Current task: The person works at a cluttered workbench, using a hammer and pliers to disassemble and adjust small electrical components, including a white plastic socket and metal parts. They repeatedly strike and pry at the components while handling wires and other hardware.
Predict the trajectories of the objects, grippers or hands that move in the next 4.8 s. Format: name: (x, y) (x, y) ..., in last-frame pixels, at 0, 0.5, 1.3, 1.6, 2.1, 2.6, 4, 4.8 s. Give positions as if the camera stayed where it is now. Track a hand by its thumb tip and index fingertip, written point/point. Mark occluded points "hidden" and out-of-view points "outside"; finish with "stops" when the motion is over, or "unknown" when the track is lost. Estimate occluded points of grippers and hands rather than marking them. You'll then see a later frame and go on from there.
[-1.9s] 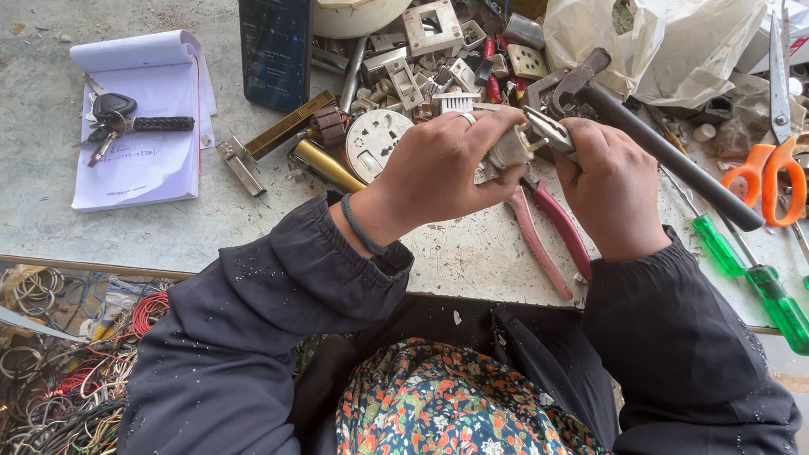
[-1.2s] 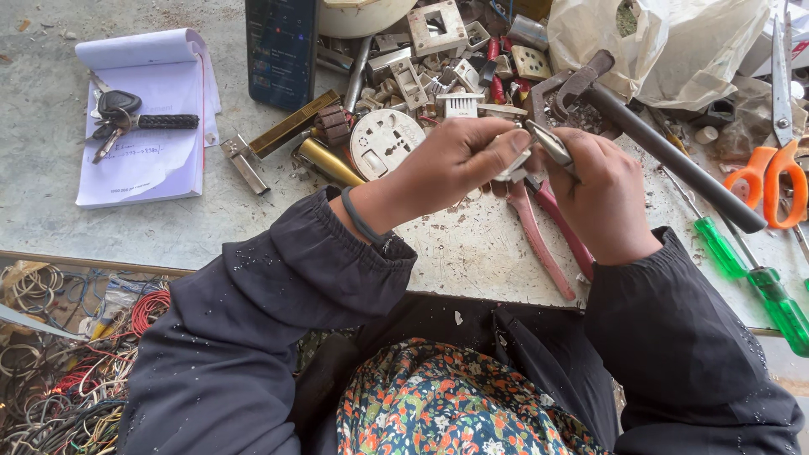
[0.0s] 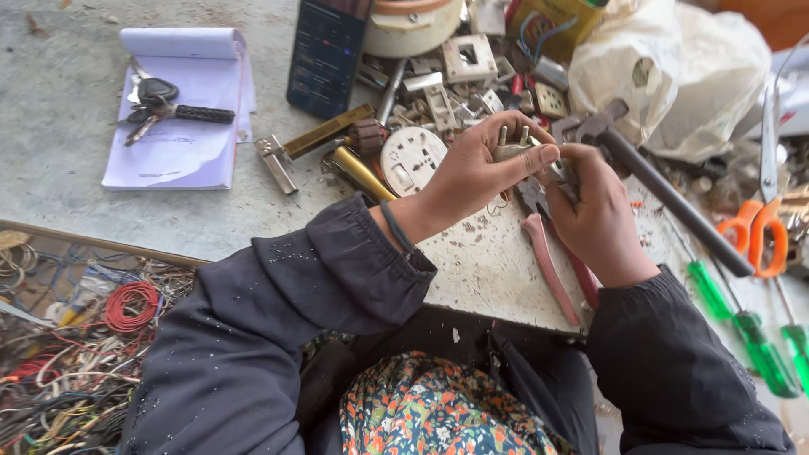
white plastic electrical plug: (514, 152) (482, 98) (514, 104) (511, 102) (502, 104) (502, 108) (522, 125) (514, 127)
steel combination pliers: (564, 177) (540, 122) (560, 115) (559, 111) (547, 113) (549, 119) (560, 125) (551, 123)
left hand: (548, 155)/(549, 144) (509, 99)/(503, 77) (527, 122)/(530, 87) (524, 116)/(532, 80) (524, 114)/(529, 85) (526, 125)/(527, 93) (540, 144)/(542, 111) (538, 145)/(535, 105)
right hand: (551, 181)/(562, 156) (529, 149)/(524, 137) (566, 168)/(545, 123) (558, 171)/(542, 111) (527, 183)/(533, 136) (553, 177)/(539, 149) (569, 157)/(547, 135) (554, 187)/(541, 124)

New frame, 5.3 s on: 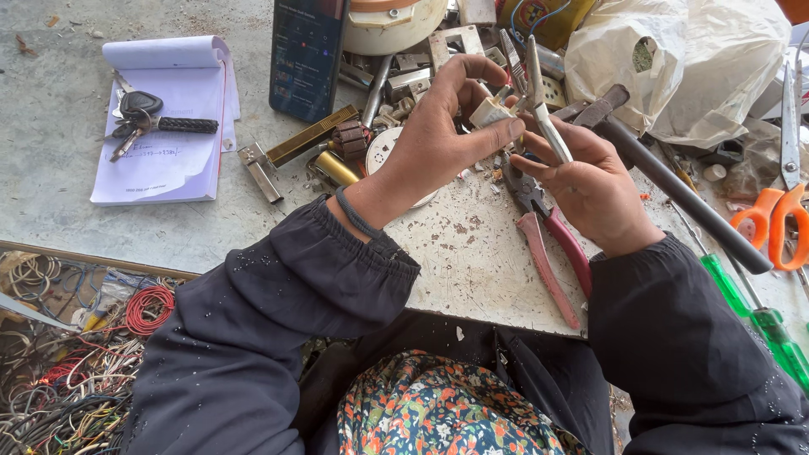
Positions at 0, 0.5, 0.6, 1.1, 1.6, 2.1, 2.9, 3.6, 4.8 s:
white plastic electrical plug: (490, 112) (484, 106) (485, 106) (491, 109) (491, 113) (489, 118) (505, 125) (521, 128) (503, 139)
steel combination pliers: (540, 111) (525, 118) (526, 118) (529, 124) (529, 123) (528, 135) (538, 131) (543, 140) (541, 150)
left hand: (517, 130)/(504, 80) (511, 120)/(493, 71) (513, 121)/(494, 73) (515, 125)/(498, 86) (512, 130)/(506, 91) (511, 137)/(509, 84) (534, 146)/(504, 119) (523, 131)/(518, 145) (523, 149)/(532, 149)
right hand: (556, 174)/(535, 118) (537, 179)/(516, 127) (534, 175)/(515, 133) (525, 179)/(528, 131) (538, 191)/(536, 128) (532, 188)/(527, 134) (514, 170)/(536, 132) (530, 159)/(535, 141) (550, 167)/(550, 130)

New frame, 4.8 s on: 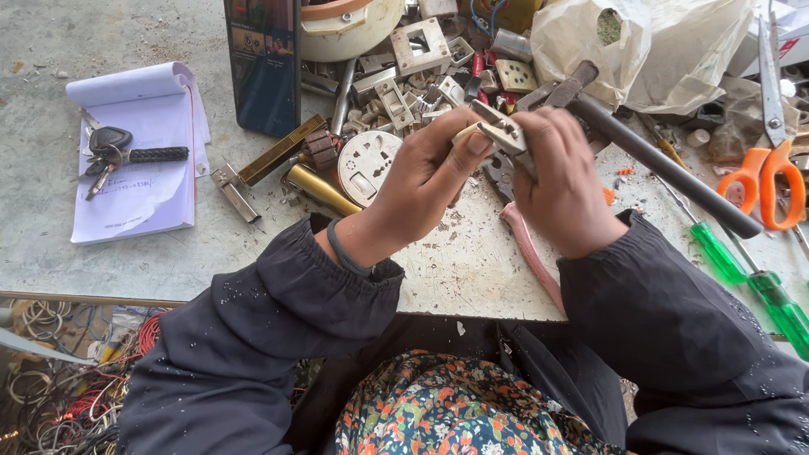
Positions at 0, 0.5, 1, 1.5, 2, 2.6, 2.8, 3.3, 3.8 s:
white plastic electrical plug: (465, 134) (474, 126) (476, 130) (475, 141) (472, 130) (478, 134) (476, 130) (440, 84) (471, 111)
steel combination pliers: (511, 139) (512, 127) (512, 131) (514, 143) (508, 133) (513, 133) (513, 127) (528, 110) (532, 111)
left hand: (484, 142)/(497, 140) (494, 147)/(483, 106) (494, 149)/(481, 112) (496, 159)/(475, 120) (491, 137)/(474, 147) (495, 144)/(485, 123) (492, 142)/(491, 128) (444, 94)/(458, 106) (481, 118)/(485, 121)
right hand: (523, 155)/(516, 118) (496, 158)/(492, 140) (493, 171)/(484, 156) (495, 186)/(484, 160) (502, 162)/(504, 145) (512, 156)/(510, 137) (522, 145)/(521, 114) (522, 143)/(524, 93) (522, 148)/(523, 111)

